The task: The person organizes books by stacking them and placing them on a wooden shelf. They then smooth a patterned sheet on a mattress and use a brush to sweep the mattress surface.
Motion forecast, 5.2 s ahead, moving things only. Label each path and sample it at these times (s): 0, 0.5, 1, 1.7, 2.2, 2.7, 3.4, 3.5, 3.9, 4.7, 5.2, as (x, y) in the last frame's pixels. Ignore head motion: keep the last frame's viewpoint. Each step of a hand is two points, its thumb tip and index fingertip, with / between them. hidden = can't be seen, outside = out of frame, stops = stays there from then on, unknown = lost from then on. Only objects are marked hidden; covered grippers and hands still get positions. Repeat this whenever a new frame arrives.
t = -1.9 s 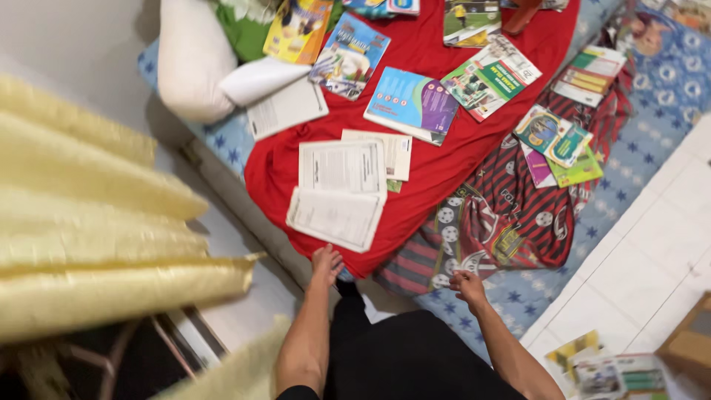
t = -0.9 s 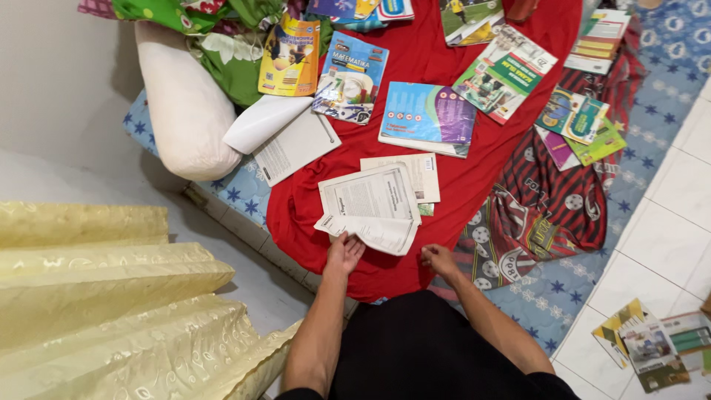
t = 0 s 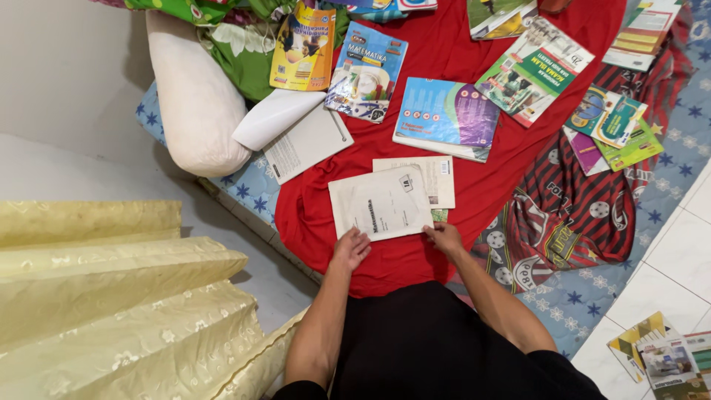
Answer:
white Matematika book: (380, 204) (373, 215) (383, 223) (402, 247) (406, 249) (369, 247) (344, 237) (343, 236) (334, 242) stops
cream Penilaian Angka Kredit Guru book: (428, 178) (428, 178) (428, 178) (428, 178) (428, 178) (428, 178) (428, 178) (428, 178) (428, 178) (411, 181) (405, 195)
left hand: (356, 224)/(361, 227) (363, 236)/(359, 229) (361, 232)/(353, 216) (379, 258)/(377, 244) (376, 252)/(377, 244) (351, 249)/(350, 240) (336, 248)/(310, 249) (335, 245)/(308, 244) (359, 246)/(339, 236) (372, 238)/(357, 224) (386, 225)/(371, 202)
right hand: (422, 226)/(426, 229) (405, 252)/(406, 253) (432, 225)/(429, 225) (415, 242)/(411, 235) (416, 243)/(415, 238) (404, 248)/(398, 235) (437, 213)/(439, 210) (445, 205)/(449, 204) (456, 195)/(459, 199) (440, 206)/(449, 187) (409, 232)/(409, 217)

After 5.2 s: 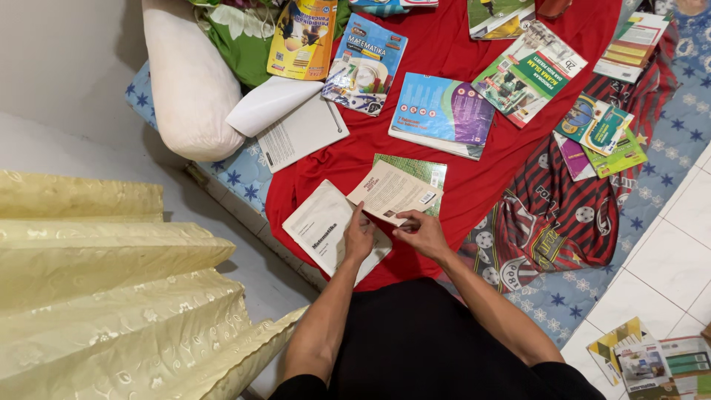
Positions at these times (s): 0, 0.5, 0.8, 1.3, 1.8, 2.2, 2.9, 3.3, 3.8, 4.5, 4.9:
cream Penilaian Angka Kredit Guru book: (394, 194) (385, 213) (385, 201) (390, 232) (377, 243) (361, 229) (334, 227) (332, 227) (329, 240) stops
green patterned notebook: (418, 172) (418, 172) (418, 172) (418, 172) (418, 172) (418, 172) (418, 172) (418, 172) (380, 181) (369, 189) (352, 248)
left hand: (373, 224)/(360, 201) (366, 222)/(376, 213) (369, 218)/(369, 212) (378, 237)/(384, 231) (357, 242)/(353, 229) (338, 238)/(337, 226) (319, 222)/(314, 218) (324, 226)/(309, 218) (336, 232)/(326, 225) (347, 226)/(342, 223) (325, 198)/(359, 201)
right hand: (395, 232)/(397, 218) (395, 215)/(397, 198) (414, 198)/(441, 173) (405, 225)/(403, 203) (405, 228)/(401, 227) (406, 212)/(402, 210) (386, 227)/(381, 213) (403, 211)/(407, 203) (429, 198)/(443, 201) (415, 194)/(415, 184) (401, 216)/(392, 207)

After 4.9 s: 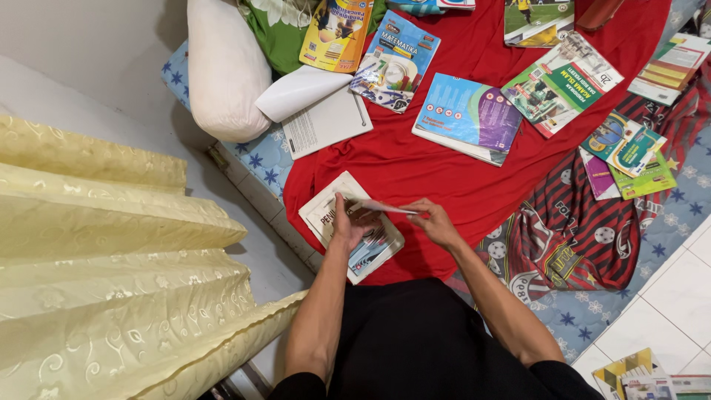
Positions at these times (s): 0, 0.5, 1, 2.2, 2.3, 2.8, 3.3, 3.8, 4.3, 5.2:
white Matematika book: (337, 183) (337, 183) (337, 183) (332, 193) (331, 192) (336, 194) (398, 192) (509, 260) (576, 337) outside
cream Penilaian Angka Kredit Guru book: (358, 236) (358, 236) (358, 236) hidden hidden hidden hidden (569, 358) outside outside
green patterned notebook: (383, 207) (376, 219) (362, 219) (353, 233) (351, 231) (352, 236) (396, 262) (499, 374) outside outside
left hand: (335, 194)/(368, 201) (350, 213)/(357, 208) (344, 219)/(345, 209) (346, 241)/(340, 241) (344, 241)/(339, 239) (347, 244)/(344, 231) (373, 250)/(380, 232) (440, 305)/(458, 284) (489, 343)/(506, 321) outside
right hand: (408, 219)/(400, 209) (418, 232)/(409, 206) (408, 236)/(399, 204) (382, 229)/(392, 210) (382, 232)/(389, 217) (385, 240)/(393, 234) (415, 251)/(417, 238) (493, 313)/(479, 283) (536, 375)/(538, 350) outside

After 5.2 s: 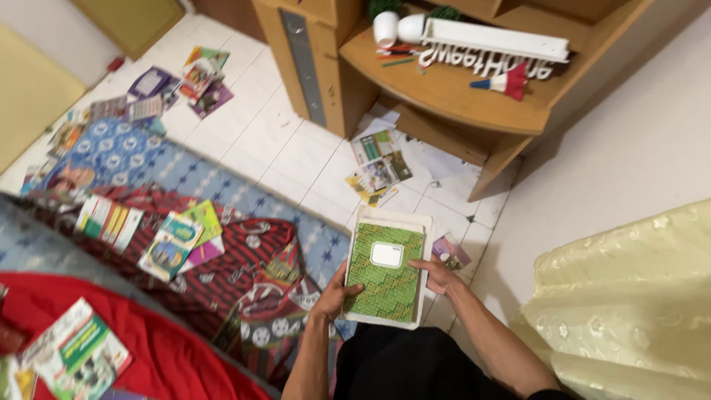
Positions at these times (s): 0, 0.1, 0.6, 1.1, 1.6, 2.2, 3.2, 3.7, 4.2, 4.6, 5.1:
white Matematika book: (396, 218) (404, 206) (438, 180) (487, 131) (546, 71) outside outside outside outside outside outside
cream Penilaian Angka Kredit Guru book: (394, 226) (403, 216) (435, 188) (478, 140) (532, 75) outside outside outside outside outside outside
green patterned notebook: (386, 272) (391, 261) (418, 228) (449, 178) (484, 93) outside outside outside outside outside outside
left hand: (363, 286)/(359, 254) (368, 276)/(365, 246) (395, 238)/(395, 212) (422, 183)/(430, 156) (438, 103)/(434, 84) (516, 7)/outside outside outside outside outside outside
right hand: (409, 262)/(400, 249) (416, 252)/(408, 241) (443, 221)/(436, 212) (491, 157)/(480, 154) (527, 101)/(526, 92) (597, 18)/(601, 10) outside outside outside outside outside

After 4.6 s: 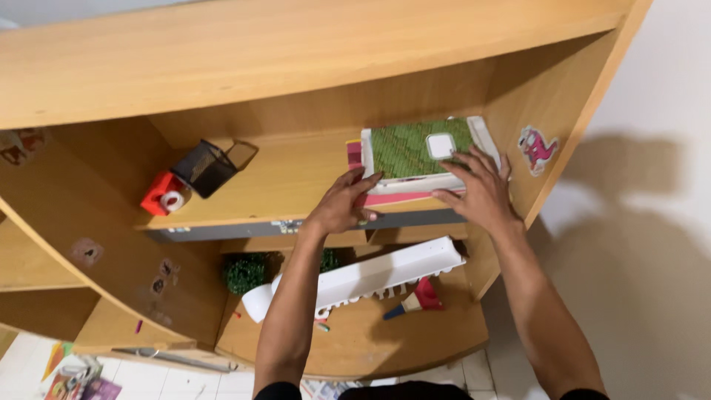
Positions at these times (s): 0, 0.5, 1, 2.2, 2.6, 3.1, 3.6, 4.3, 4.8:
white Matematika book: (422, 187) (488, 153) (482, 150) (459, 131) (459, 131) hidden hidden hidden hidden
cream Penilaian Angka Kredit Guru book: (417, 179) (405, 176) (398, 178) hidden hidden hidden hidden hidden hidden
green patterned notebook: (421, 149) (427, 146) (420, 146) (402, 140) (402, 140) hidden hidden hidden hidden
left hand: (377, 220)/(381, 172) (371, 194)/(373, 168) (369, 190)/(378, 163) (333, 206)/(329, 201) (308, 340)/(309, 339) outside outside outside outside
right hand: (435, 194)/(445, 164) (424, 192)/(425, 173) (414, 188)/(419, 168) (379, 200)/(386, 178) (343, 238)/(350, 215) outside outside outside outside

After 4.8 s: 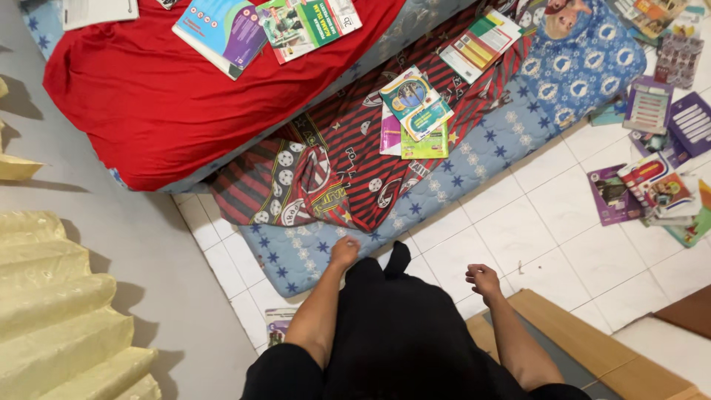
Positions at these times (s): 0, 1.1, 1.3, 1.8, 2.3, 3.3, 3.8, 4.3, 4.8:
teal and lime green books: (417, 107) (417, 107) (417, 107) (417, 107) (409, 104) (419, 137) (419, 146) (414, 155) (412, 155)
left hand: (361, 241)/(360, 239) (394, 161)/(395, 162) (419, 155)/(414, 154) (414, 141)/(397, 140) (413, 144)/(396, 143) (425, 171)/(423, 166) (431, 168)/(423, 161) (431, 177)/(425, 168) (429, 172)/(424, 169)
right hand: (465, 261)/(464, 263) (496, 140)/(491, 142) (493, 120)/(489, 123) (443, 105)/(452, 90) (445, 102)/(449, 103) (450, 150)/(449, 144) (451, 154)/(449, 152) stops

